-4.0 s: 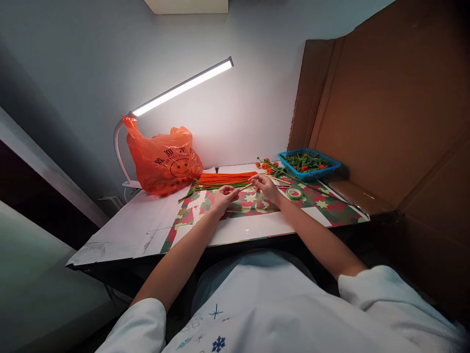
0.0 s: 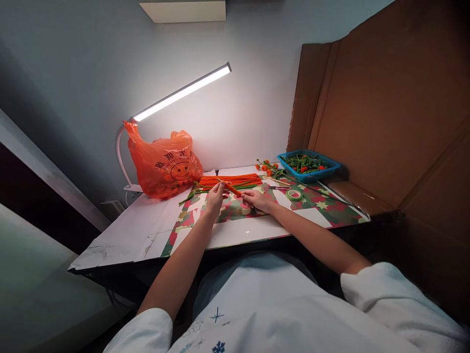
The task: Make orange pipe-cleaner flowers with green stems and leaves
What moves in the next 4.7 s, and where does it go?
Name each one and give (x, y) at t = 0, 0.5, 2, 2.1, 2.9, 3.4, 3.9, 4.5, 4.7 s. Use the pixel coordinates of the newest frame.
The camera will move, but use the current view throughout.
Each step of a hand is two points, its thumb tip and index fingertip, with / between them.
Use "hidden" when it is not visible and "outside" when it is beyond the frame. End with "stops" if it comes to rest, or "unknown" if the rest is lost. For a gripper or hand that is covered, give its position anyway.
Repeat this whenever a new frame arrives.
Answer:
orange pipe cleaner coiled on a wooden stick: (231, 188) (232, 189) (244, 201) stops
left hand: (225, 180)/(229, 185) (224, 181)/(227, 186) (240, 206)/(233, 212) (241, 203)/(232, 211) (243, 198)/(241, 200) (244, 198)/(242, 204) (244, 203)/(241, 206) (244, 202)/(243, 196) (245, 202)/(242, 201)
right hand: (238, 194)/(240, 199) (239, 198)/(242, 201) (249, 204)/(254, 206) (246, 202)/(251, 205) (246, 196)/(249, 202) (245, 199)/(246, 203) (247, 201)/(250, 206) stops

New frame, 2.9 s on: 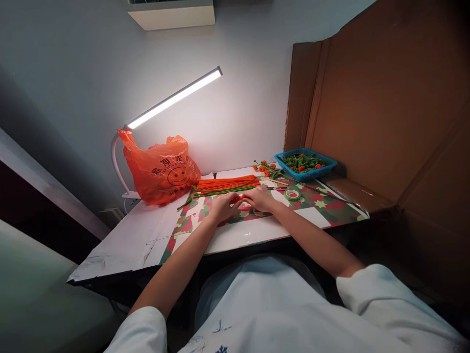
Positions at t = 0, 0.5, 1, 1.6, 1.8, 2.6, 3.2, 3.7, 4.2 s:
right hand: (244, 198)/(247, 204) (243, 201)/(245, 205) (245, 203)/(249, 208) (245, 202)/(247, 207) (244, 202)/(248, 207) (247, 198)/(252, 204) (245, 201)/(247, 206) (250, 187)/(256, 199) (248, 199)/(252, 203)

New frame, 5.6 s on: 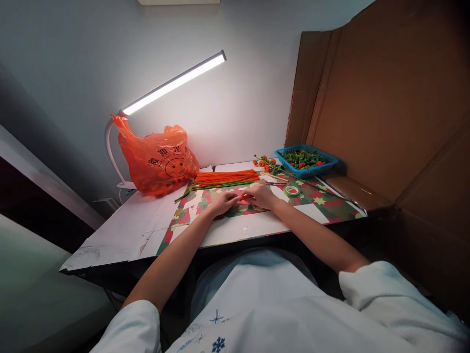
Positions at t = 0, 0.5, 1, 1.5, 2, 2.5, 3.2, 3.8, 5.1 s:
right hand: (247, 197)/(244, 199) (241, 197)/(242, 191) (249, 187)/(257, 199) (243, 199)/(251, 203) (244, 190)/(254, 198) (250, 195)/(248, 196) (253, 184)/(254, 198) (250, 188)/(256, 195) unknown

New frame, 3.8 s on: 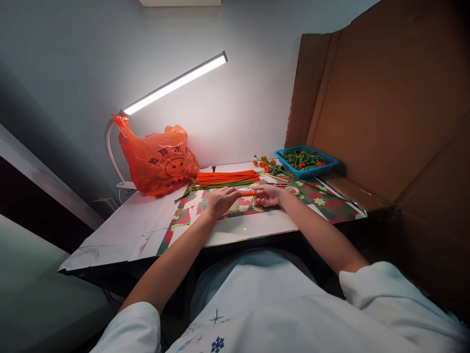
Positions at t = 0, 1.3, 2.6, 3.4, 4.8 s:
orange pipe cleaner coiled on a wooden stick: (246, 193) (244, 193) (231, 199) (232, 184) (230, 188)
left hand: (240, 195)/(240, 196) (240, 195)/(239, 196) (221, 181)/(233, 179) (223, 181)/(223, 181) (228, 184)/(228, 183)

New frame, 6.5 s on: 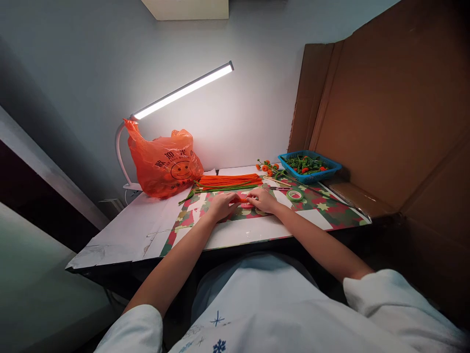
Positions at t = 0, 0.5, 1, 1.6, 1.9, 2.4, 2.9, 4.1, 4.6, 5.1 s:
right hand: (246, 199)/(247, 202) (245, 200)/(247, 205) (243, 198)/(245, 205) (244, 199)/(248, 206) (244, 201)/(250, 209) (241, 203)/(249, 208) (242, 201)/(251, 206) (244, 196)/(248, 198) (240, 190)/(244, 189) (239, 190)/(243, 190)

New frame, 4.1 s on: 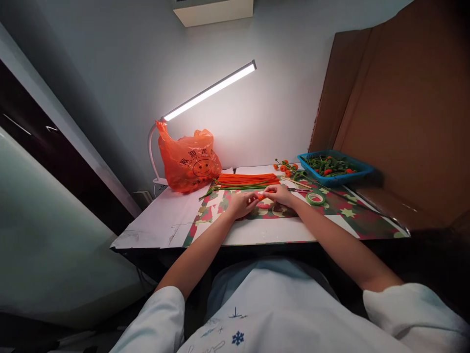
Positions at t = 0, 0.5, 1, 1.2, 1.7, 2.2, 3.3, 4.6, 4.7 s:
orange pipe cleaner coiled on a wooden stick: (260, 196) (257, 202) (256, 202) (256, 201) (253, 190) (247, 190) (253, 192) (248, 193) (248, 191)
left hand: (258, 200)/(257, 202) (262, 196)/(262, 203) (261, 197)/(262, 201) (261, 197)/(260, 200) (256, 189)/(255, 191) (253, 191)/(251, 194) (255, 197)/(255, 192) (239, 190)/(240, 187) (239, 189)/(240, 189)
right hand: (262, 195)/(266, 198) (258, 189)/(262, 189) (257, 189)/(261, 189) (257, 189)/(260, 188) (256, 185)/(257, 182) (254, 193)/(257, 199) (257, 192)/(261, 201) stops

